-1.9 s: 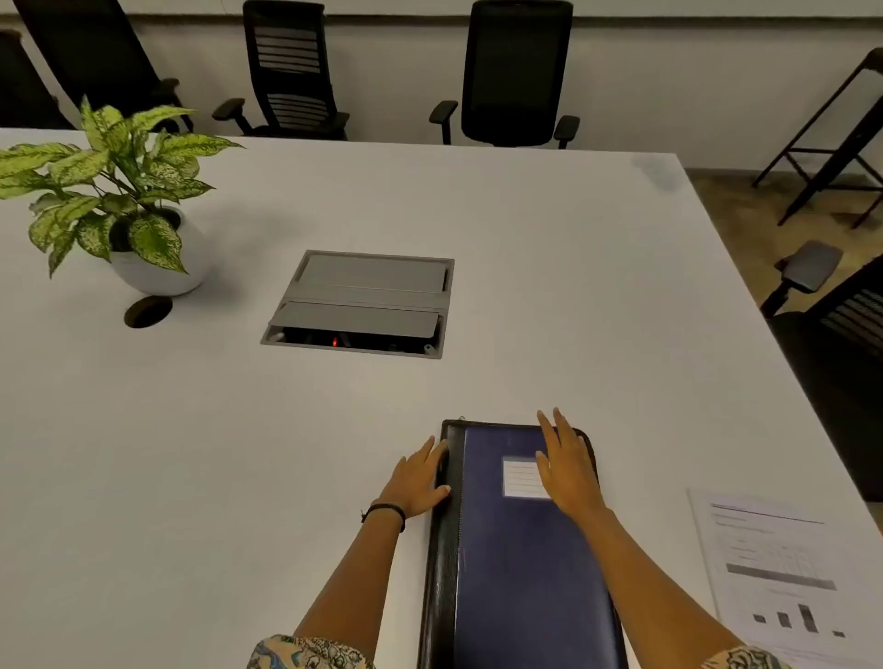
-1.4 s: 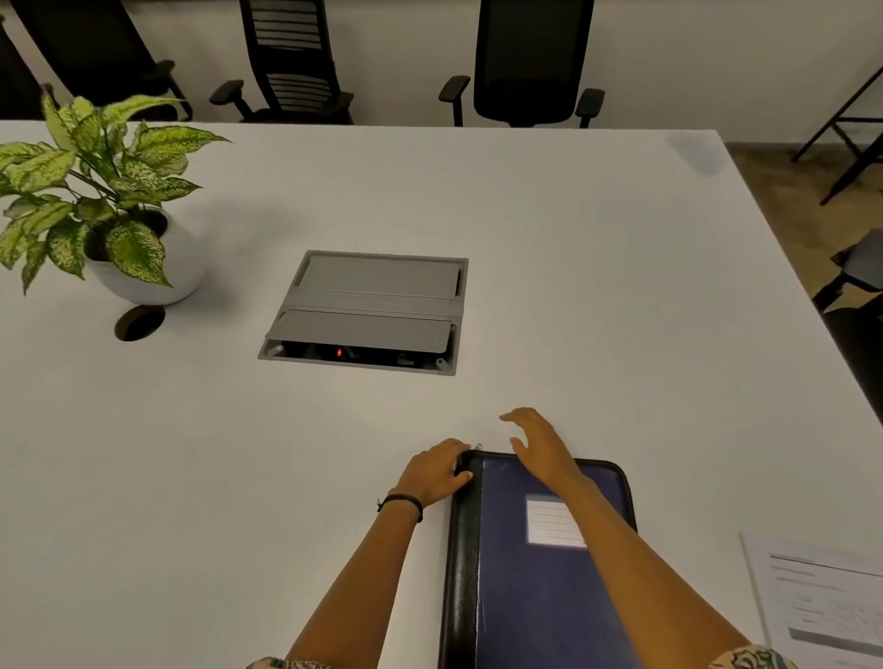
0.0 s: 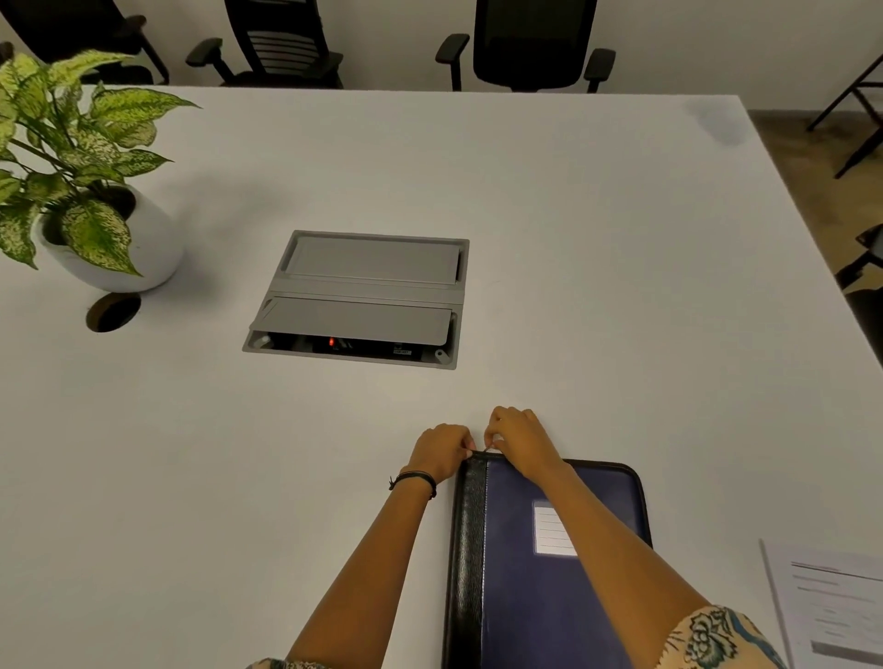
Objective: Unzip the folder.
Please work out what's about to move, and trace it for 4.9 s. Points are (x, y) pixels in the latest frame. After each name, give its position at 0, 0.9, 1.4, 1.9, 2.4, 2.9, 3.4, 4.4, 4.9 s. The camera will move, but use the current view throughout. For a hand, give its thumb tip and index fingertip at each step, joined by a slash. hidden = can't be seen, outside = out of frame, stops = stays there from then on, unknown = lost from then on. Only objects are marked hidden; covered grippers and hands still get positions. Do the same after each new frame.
navy zip folder: (552, 572) (555, 579) (557, 584) (556, 588) (552, 592) (551, 598) (548, 606) (551, 630) (548, 629)
left hand: (465, 446)/(468, 443) (468, 444)/(472, 445) (533, 451)/(529, 456) (527, 449)/(525, 453) (527, 449)/(525, 453) (571, 453)/(567, 454) (577, 460)/(580, 459) (646, 526)/(645, 513) (661, 596)/(650, 589)
right hand: (499, 434)/(488, 442) (562, 442)/(552, 447) (564, 443)/(554, 448) (618, 449)/(610, 454) (666, 502)/(657, 500) (657, 499)/(645, 492) (656, 505)/(647, 502) (687, 643)/(671, 632) (682, 646)/(669, 635)

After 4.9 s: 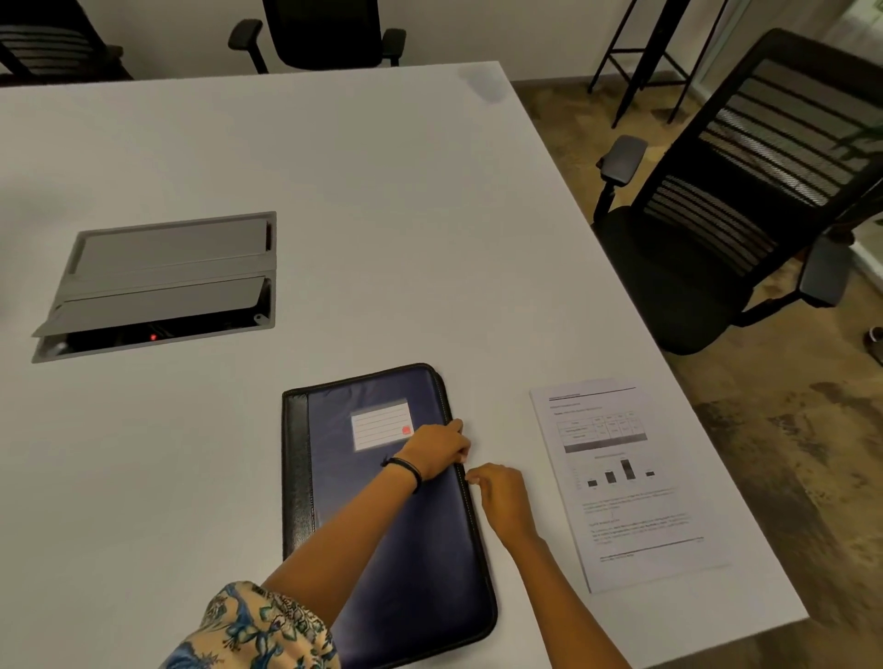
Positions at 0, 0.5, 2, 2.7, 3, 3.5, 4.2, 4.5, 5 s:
left hand: (457, 450)/(454, 449) (456, 447)/(455, 448) (462, 511)/(465, 509) (467, 504)/(466, 503) (493, 601)/(488, 593) (485, 598)/(485, 589) (483, 595)/(484, 597) (414, 571)/(431, 540) outside/(291, 604)
right hand: (474, 478)/(468, 475) (498, 528)/(484, 534) (483, 536)/(479, 527) (505, 627)/(500, 637) (500, 630)/(497, 636) (491, 636)/(488, 645) outside outside outside/(412, 668)

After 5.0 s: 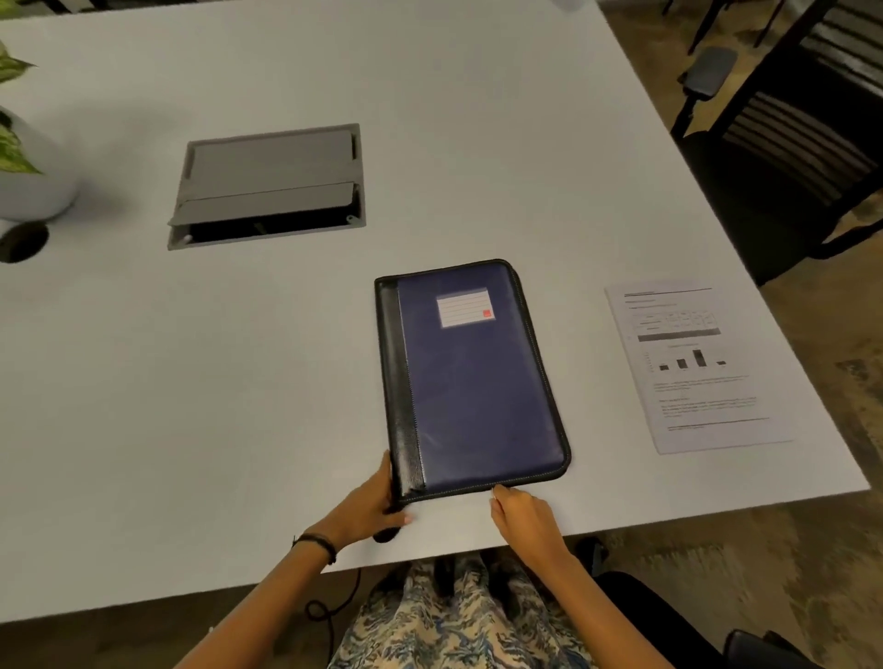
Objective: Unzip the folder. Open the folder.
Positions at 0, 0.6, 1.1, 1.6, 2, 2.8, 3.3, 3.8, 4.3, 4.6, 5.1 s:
navy zip folder: (468, 375) (473, 375) (472, 376) (474, 375) (469, 377) (476, 373) (440, 384) (404, 393) (382, 395) (382, 396) (399, 393)
left hand: (416, 515)/(397, 441) (407, 504)/(395, 441) (400, 508)/(392, 439) (405, 507)/(396, 436) (403, 493)/(394, 430) (402, 443)/(390, 414) (394, 331)/(384, 297) (333, 355)/(305, 292) (270, 374)/(227, 323) (265, 389)/(202, 353) (276, 406)/(216, 378)
right hand: (494, 493)/(498, 497) (462, 505)/(461, 498) (452, 511)/(448, 513) (429, 498)/(436, 506) (528, 429)/(529, 408) (584, 379)/(568, 374) (438, 371)/(423, 337) (449, 411)/(435, 384) (503, 439)/(501, 403) (499, 440)/(506, 403) (511, 437)/(524, 403)

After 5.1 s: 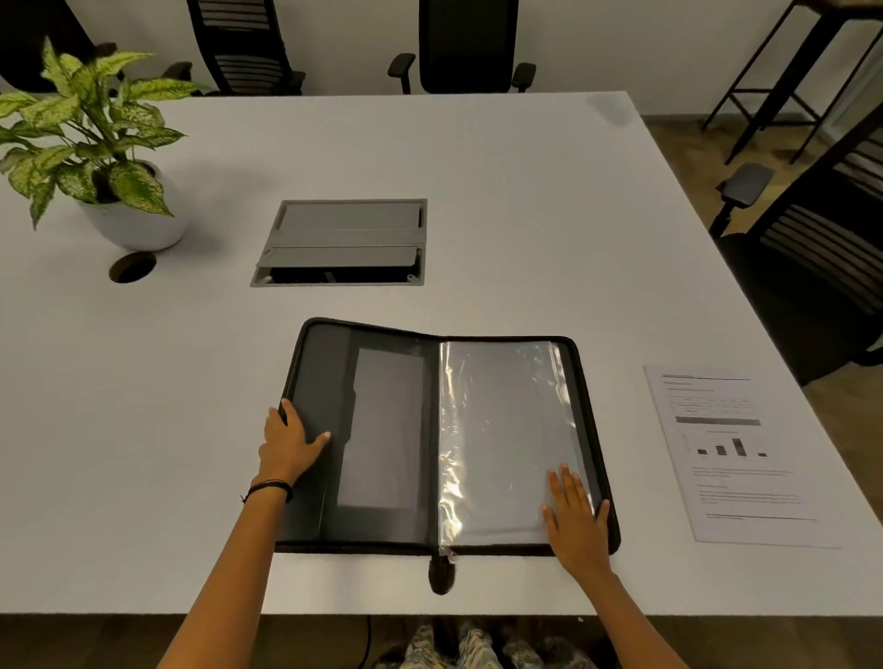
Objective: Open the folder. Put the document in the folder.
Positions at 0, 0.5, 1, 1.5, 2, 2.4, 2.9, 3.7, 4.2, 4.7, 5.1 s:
navy zip folder: (439, 441) (464, 448) (454, 444) stops
printed document with bar chart: (730, 450) (730, 450) (730, 450) (730, 450) (728, 450) (728, 460) (749, 405) (748, 393) (584, 392) (555, 371) (619, 314)
left hand: (330, 435)/(282, 402) (355, 449)/(312, 415) (547, 402)/(541, 372) (685, 449)/(659, 438) (677, 441)/(682, 442) (679, 447)/(680, 433) (667, 403)/(672, 389) (666, 369)/(679, 350) (524, 359)/(536, 333) (476, 365)/(477, 355) (497, 377)/(500, 356)
right hand: (547, 499)/(561, 467) (577, 504)/(586, 470) (687, 486)/(689, 465) (779, 482)/(800, 472) (795, 479)/(808, 475) (798, 497)/(795, 490) (790, 440)/(796, 426) (785, 411)/(793, 402) (638, 374)/(637, 357) (603, 351)/(601, 339) (642, 336)/(655, 333)

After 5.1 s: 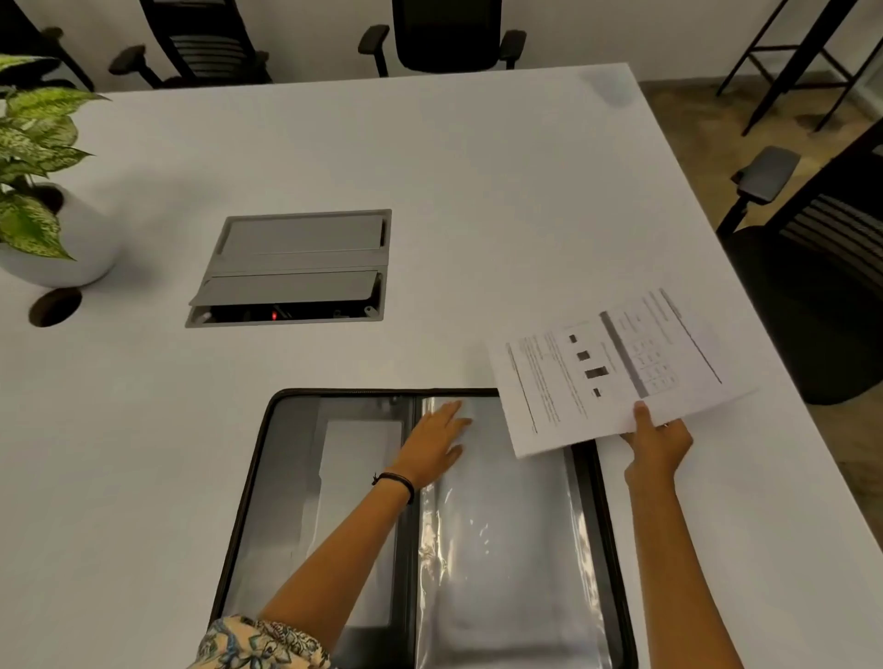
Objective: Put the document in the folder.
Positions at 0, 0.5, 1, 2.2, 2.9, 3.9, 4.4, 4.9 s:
printed document with bar chart: (607, 368) (626, 363) (606, 333) (517, 328) (514, 336) (505, 347) (502, 349) (492, 366)
left hand: (461, 444)/(467, 414) (477, 446)/(483, 405) (477, 447)/(489, 400) (454, 401)/(458, 398) (423, 382)/(424, 375) (432, 386)/(424, 399) (432, 375)/(428, 378) (436, 331)/(421, 289)
right hand: (634, 402)/(650, 394) (643, 397)/(660, 395) (623, 368)/(639, 365) (557, 322)/(560, 318) (552, 325)/(558, 318) (543, 323)/(546, 315) (539, 325)/(540, 313) (537, 315)/(550, 277)

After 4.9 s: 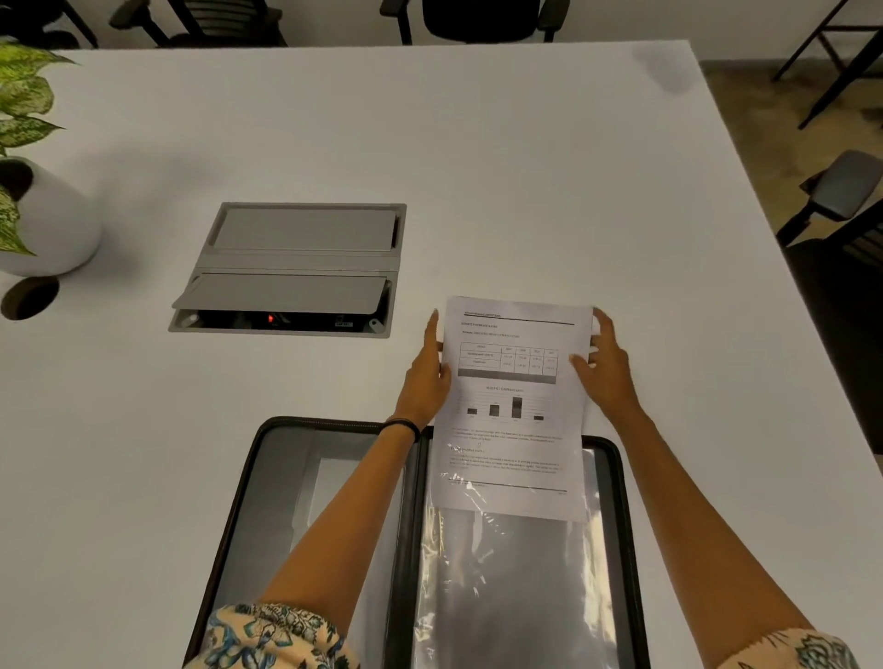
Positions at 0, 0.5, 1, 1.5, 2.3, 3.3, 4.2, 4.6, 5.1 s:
printed document with bar chart: (512, 406) (510, 412) (508, 450) (507, 504) (508, 555) (506, 571) (509, 579) stops
left hand: (449, 364)/(434, 313) (447, 346)/(451, 297) (448, 370)/(449, 331) (447, 400)/(443, 380) (446, 443)/(443, 421) (434, 495)/(439, 438) (416, 658)/(417, 573) (311, 628)/(304, 566) (204, 642)/(191, 606)
right hand: (571, 354)/(591, 309) (575, 345)/(573, 310) (571, 370)/(569, 336) (567, 405)/(561, 383) (575, 447)/(569, 427) (570, 482)/(571, 439) (582, 630)/(611, 579) outside/(602, 632) outside/(582, 623)

